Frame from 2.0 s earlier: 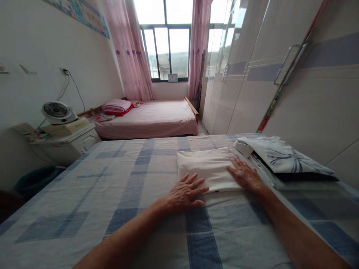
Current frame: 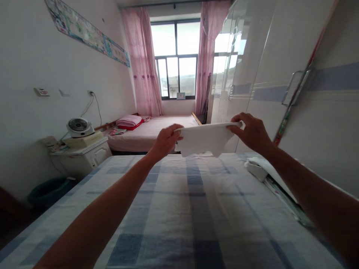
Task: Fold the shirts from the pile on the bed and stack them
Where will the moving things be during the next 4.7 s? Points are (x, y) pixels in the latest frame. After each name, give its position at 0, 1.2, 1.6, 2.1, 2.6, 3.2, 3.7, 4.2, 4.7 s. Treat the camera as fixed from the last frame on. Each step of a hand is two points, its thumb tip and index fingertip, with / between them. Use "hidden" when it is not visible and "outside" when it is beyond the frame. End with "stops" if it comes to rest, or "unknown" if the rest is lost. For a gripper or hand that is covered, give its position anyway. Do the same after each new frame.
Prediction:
white T-shirt with navy letters: (206, 139) (194, 199) (193, 199) (197, 197) (196, 195) (199, 198) stops
left hand: (180, 134)/(185, 133) (175, 167)/(172, 170) (180, 167)/(178, 167) (183, 164)/(182, 164) (184, 256)/(193, 225) (173, 228)/(177, 230) (200, 207)/(199, 188) (178, 176)/(174, 180) (182, 182)/(183, 172)
right hand: (230, 127)/(231, 127) (201, 170)/(204, 170) (195, 166)/(196, 166) (208, 168)/(210, 166) (217, 197)/(219, 189) (226, 214)/(223, 200) (203, 200)/(201, 186) unknown

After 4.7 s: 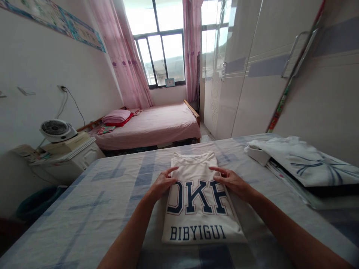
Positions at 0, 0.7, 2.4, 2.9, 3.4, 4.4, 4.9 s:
white T-shirt with navy letters: (198, 197) (198, 186) (203, 193) (211, 198) (211, 191) (315, 141) (319, 159)
left hand: (180, 180)/(179, 168) (175, 170)/(174, 156) (188, 186)/(185, 174) (211, 213)/(220, 199) (206, 204)/(211, 187) (197, 199)/(201, 184) (198, 199)/(201, 189)
right hand: (213, 177)/(208, 168) (220, 171)/(214, 157) (217, 189)/(217, 176) (239, 185)/(239, 180) (235, 181)/(225, 181) (324, 149)/(321, 141) (326, 181)/(327, 175)

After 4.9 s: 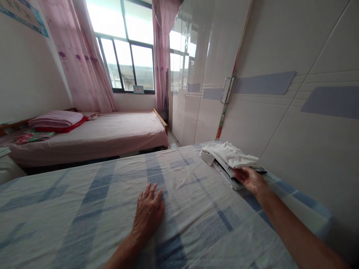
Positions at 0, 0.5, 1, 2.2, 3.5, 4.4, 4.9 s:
white T-shirt with navy letters: (233, 155) (233, 157) (233, 157) (233, 157) (231, 156) (64, 260) (13, 250)
white shirt with blue butterfly print: (225, 166) (225, 166) (225, 166) (225, 166) (231, 172) (110, 218) (95, 219)
black and white shirt: (246, 178) (246, 178) (246, 178) (246, 178) (237, 176) (119, 218) (119, 216)
light grey shirt: (233, 184) (233, 184) (233, 184) hidden (232, 185) (142, 205) (143, 205)
left hand: (158, 201)/(161, 191) (159, 202)/(162, 193) (160, 202)/(163, 191) (160, 201)/(163, 192) (159, 200)/(162, 190) (86, 225)/(91, 217) outside
right hand: (239, 169)/(240, 166) (230, 151)/(231, 147) (201, 168)/(201, 161) (221, 164)/(221, 154) (245, 154)/(251, 156) (148, 193)/(144, 193) (154, 195)/(150, 197)

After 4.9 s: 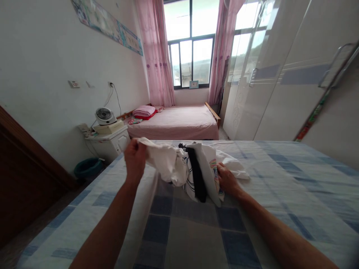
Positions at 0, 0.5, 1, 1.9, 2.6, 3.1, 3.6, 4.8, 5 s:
white T-shirt with navy letters: (167, 160) (142, 165) (142, 172) (162, 185) stops
white shirt with blue butterfly print: (188, 176) (188, 176) (188, 176) (180, 167) (164, 167) (153, 167) (132, 145) (152, 164) (152, 164)
black and white shirt: (197, 175) (197, 175) (197, 175) (197, 175) (197, 175) (197, 175) (197, 175) (179, 138) (173, 147)
white shirt with rainbow print: (227, 166) (223, 166) (223, 164) (223, 162) (222, 165) (223, 163) (223, 165) (235, 164) (224, 165)
left hand: (144, 144)/(145, 149) (106, 113)/(108, 116) (131, 138)/(132, 134) (175, 146)/(173, 148) unknown

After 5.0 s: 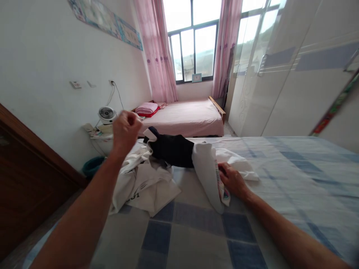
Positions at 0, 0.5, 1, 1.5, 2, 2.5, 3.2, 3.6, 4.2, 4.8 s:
black and white shirt: (171, 149) (166, 156) (145, 159) (124, 162) (110, 195) stops
light grey shirt: (208, 173) (208, 173) (208, 173) (208, 173) (197, 175) (195, 175) (159, 177) (141, 179) (130, 139) (130, 162)
white shirt with rainbow print: (230, 166) (221, 166) (218, 166) (218, 167) (220, 166) (220, 166) (218, 166) (213, 166) stops
left hand: (136, 118)/(136, 118) (159, 144)/(157, 147) unknown
right hand: (219, 169)/(216, 168) (219, 168)/(216, 167) (216, 168)/(215, 168) (216, 167)/(215, 168) (217, 167)/(215, 167) (215, 170)/(214, 170) (228, 162)/(226, 164) (227, 163)/(226, 165) stops

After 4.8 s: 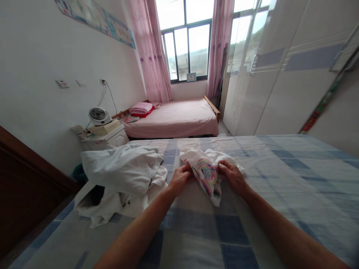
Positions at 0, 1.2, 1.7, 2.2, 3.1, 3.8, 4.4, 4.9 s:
white shirt with rainbow print: (206, 170) (192, 178) (192, 173) (180, 147) (135, 166) (134, 167) (125, 152) (140, 152)
left hand: (195, 174)/(197, 172) (174, 158)/(175, 158) (204, 191)/(204, 188) (159, 128)/(163, 129) (135, 167)/(136, 165) (111, 143)/(116, 137) (98, 115)/(103, 117) (114, 76)/(116, 87)
right hand: (218, 165)/(217, 168) (222, 164)/(219, 162) (229, 163)/(228, 168) (233, 164)/(231, 167) (231, 166)/(229, 167) stops

